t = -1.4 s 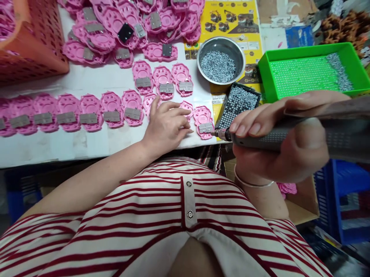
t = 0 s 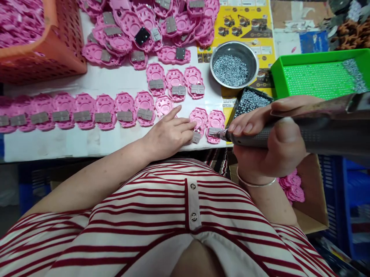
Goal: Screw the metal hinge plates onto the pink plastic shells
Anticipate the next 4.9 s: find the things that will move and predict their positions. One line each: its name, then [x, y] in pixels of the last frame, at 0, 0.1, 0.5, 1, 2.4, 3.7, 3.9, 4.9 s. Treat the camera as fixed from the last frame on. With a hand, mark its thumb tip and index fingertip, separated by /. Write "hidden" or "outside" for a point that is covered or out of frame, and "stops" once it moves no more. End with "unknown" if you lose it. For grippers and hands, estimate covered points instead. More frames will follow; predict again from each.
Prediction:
grey electric screwdriver: [301, 129] [300, 130] [300, 127] [298, 126] [303, 130] [290, 113] [289, 110] [288, 97]
left hand: [194, 135]/[188, 137] [192, 137]/[186, 139] [189, 134]/[185, 140] [195, 137]/[193, 142] [200, 135]/[195, 138] [193, 129]/[191, 135] stops
right hand: [278, 121]/[256, 131] [277, 121]/[256, 130] [270, 115]/[261, 114] [269, 117]/[260, 112] [265, 121]/[265, 103] [245, 114]/[249, 92] [244, 111]/[245, 90] [235, 105]/[236, 86]

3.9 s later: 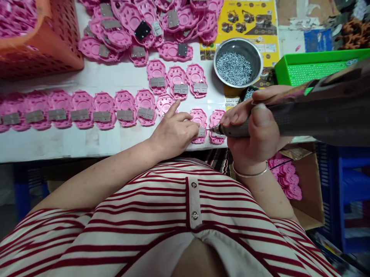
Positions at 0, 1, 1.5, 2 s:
grey electric screwdriver: [301, 114] [299, 100] [296, 97] hidden
left hand: [195, 129]/[193, 134] [192, 128]/[194, 134] [198, 130]/[196, 134] [205, 134]/[205, 134]
right hand: [253, 114]/[253, 92] [243, 107]/[242, 87] [246, 105]/[244, 84] unknown

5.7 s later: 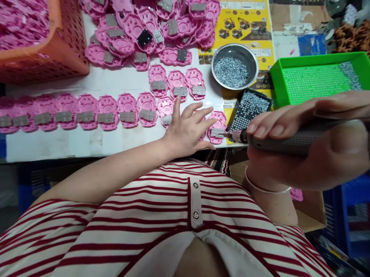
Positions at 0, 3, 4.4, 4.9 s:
grey electric screwdriver: [306, 138] hidden [281, 122] [337, 140]
pink plastic shell with hinge plate: [217, 127] [217, 106] stops
pink plastic shell with hinge plate: [199, 127] [199, 124] [200, 126] [215, 135]
left hand: [214, 146]/[215, 123] [203, 142]/[202, 133] [199, 139]/[198, 130] [214, 154]/[214, 136]

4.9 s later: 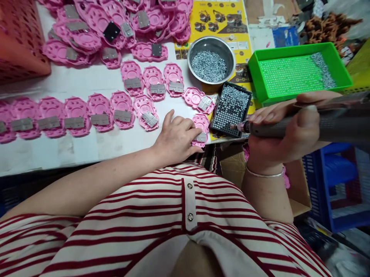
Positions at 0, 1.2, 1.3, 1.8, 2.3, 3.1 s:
grey electric screwdriver: [306, 125] [291, 136] [282, 140] [273, 131] [270, 123] hidden
left hand: [200, 150]/[200, 131] [200, 147]/[198, 116] [200, 146]/[198, 114] [200, 143]/[199, 112] stops
right hand: [301, 102]/[302, 95] [304, 119]/[296, 106] [285, 136]/[280, 115] [228, 134]/[220, 110] [222, 128]/[220, 108] unknown

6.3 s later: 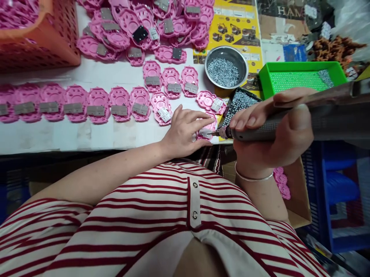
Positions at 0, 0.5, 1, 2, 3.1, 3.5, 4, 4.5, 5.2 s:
grey electric screwdriver: [298, 122] [303, 135] [303, 140] [313, 148] [331, 153] [326, 152] [305, 142] [282, 136] [274, 139]
pink plastic shell with hinge plate: [211, 102] [211, 102] [211, 102] [211, 102] [211, 105] [211, 106] [195, 81] hidden hidden
left hand: [211, 142]/[213, 122] [210, 141]/[203, 138] [206, 136]/[203, 137] [209, 147]/[211, 130] [215, 119]/[217, 106] [204, 131]/[210, 124] [187, 100]/[191, 92] [123, 1]/outside [167, 128]/[168, 115]
right hand: [293, 106]/[276, 93] [298, 118]/[277, 95] [303, 136]/[290, 108] [306, 136]/[278, 130] [327, 142]/[299, 142] [324, 145]/[299, 144] [318, 135]/[327, 119] [311, 123]/[280, 135] [303, 126]/[273, 134]

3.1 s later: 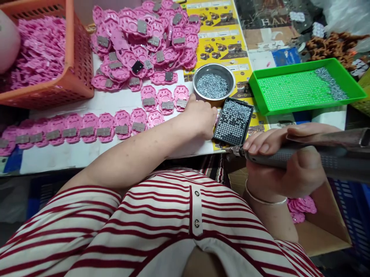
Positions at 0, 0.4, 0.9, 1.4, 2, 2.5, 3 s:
grey electric screwdriver: [304, 158] [297, 157] [278, 147] [260, 142] [248, 146] [252, 149] [266, 152]
pink plastic shell with hinge plate: [200, 117] [201, 117] [181, 97] hidden hidden hidden hidden
pink plastic shell with hinge plate: [155, 119] [155, 119] [155, 119] [155, 119] [160, 126] [193, 131] [200, 130]
pink plastic shell with hinge plate: [138, 122] [138, 122] [138, 122] [138, 122] [139, 123] [174, 125] [182, 122]
left hand: [209, 129]/[210, 116] [199, 141]/[205, 133] [178, 114]/[182, 107] [121, 47]/[115, 39] [164, 140]/[164, 129] [191, 143]/[193, 135] [199, 147]/[203, 132]
right hand: [295, 146]/[275, 148] [295, 150]/[273, 149] [288, 139]/[293, 123] [278, 128]/[260, 141] [267, 132]/[249, 141] [274, 132]/[258, 138] [281, 145]/[265, 142]

